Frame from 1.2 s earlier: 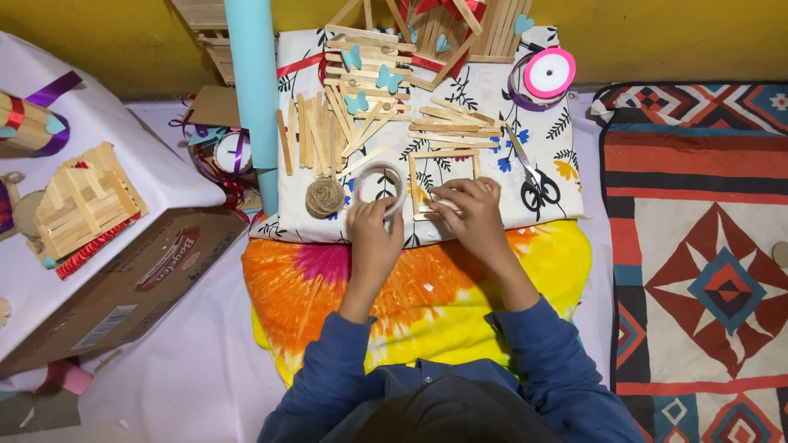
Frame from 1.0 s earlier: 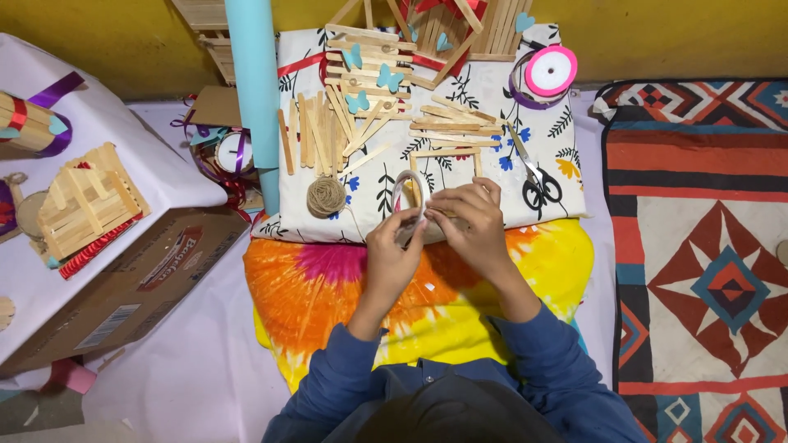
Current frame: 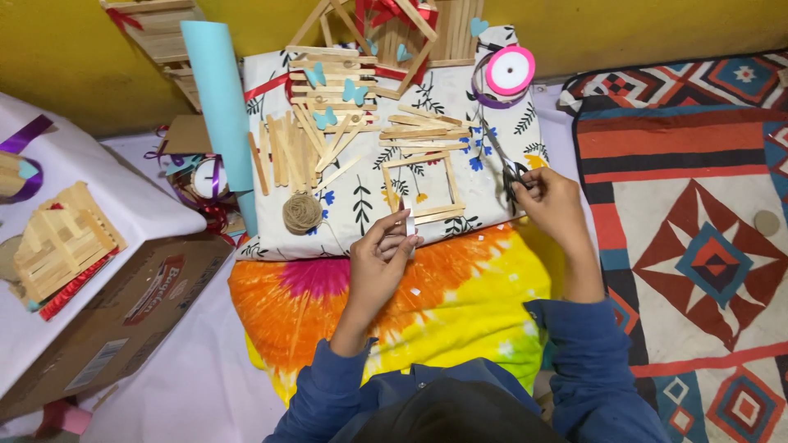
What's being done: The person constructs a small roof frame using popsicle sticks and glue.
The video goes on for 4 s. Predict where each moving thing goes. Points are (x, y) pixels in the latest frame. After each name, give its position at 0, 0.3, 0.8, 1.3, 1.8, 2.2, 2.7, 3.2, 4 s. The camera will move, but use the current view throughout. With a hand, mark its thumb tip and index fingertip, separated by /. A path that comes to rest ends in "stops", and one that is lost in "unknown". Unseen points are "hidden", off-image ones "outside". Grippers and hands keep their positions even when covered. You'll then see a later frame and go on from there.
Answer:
white tape roll: (408, 234) (402, 238) (408, 243) (409, 246) (411, 248) (410, 249) (412, 245) (420, 252) (378, 222)
black-handled scissors: (510, 175) (471, 224) (462, 225) (464, 226) (465, 228) (465, 227) (499, 176) (503, 170) (497, 174)
left hand: (413, 239)/(407, 211) (407, 240)/(398, 212) (413, 249)/(405, 219) (413, 250)/(405, 223) (416, 254)/(408, 225) (416, 254)/(409, 229) (417, 257)/(396, 226) (424, 263)/(407, 227) (398, 241)/(383, 204)
right hand: (516, 192)/(525, 184) (509, 244)/(501, 210) (487, 242)/(488, 214) (486, 243)/(489, 215) (486, 241)/(487, 213) (488, 237)/(487, 214) (514, 197)/(525, 184) (507, 192)/(512, 183) (470, 190)/(476, 176)

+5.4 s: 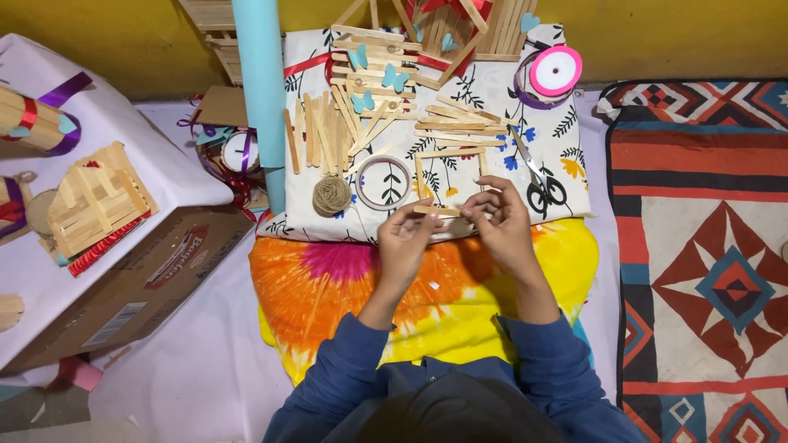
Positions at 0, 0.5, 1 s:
wooden popsicle stick: (443, 212) (454, 211) (466, 201)
right hand: (465, 210)/(480, 179) (457, 204)/(462, 205) (440, 219)/(442, 220)

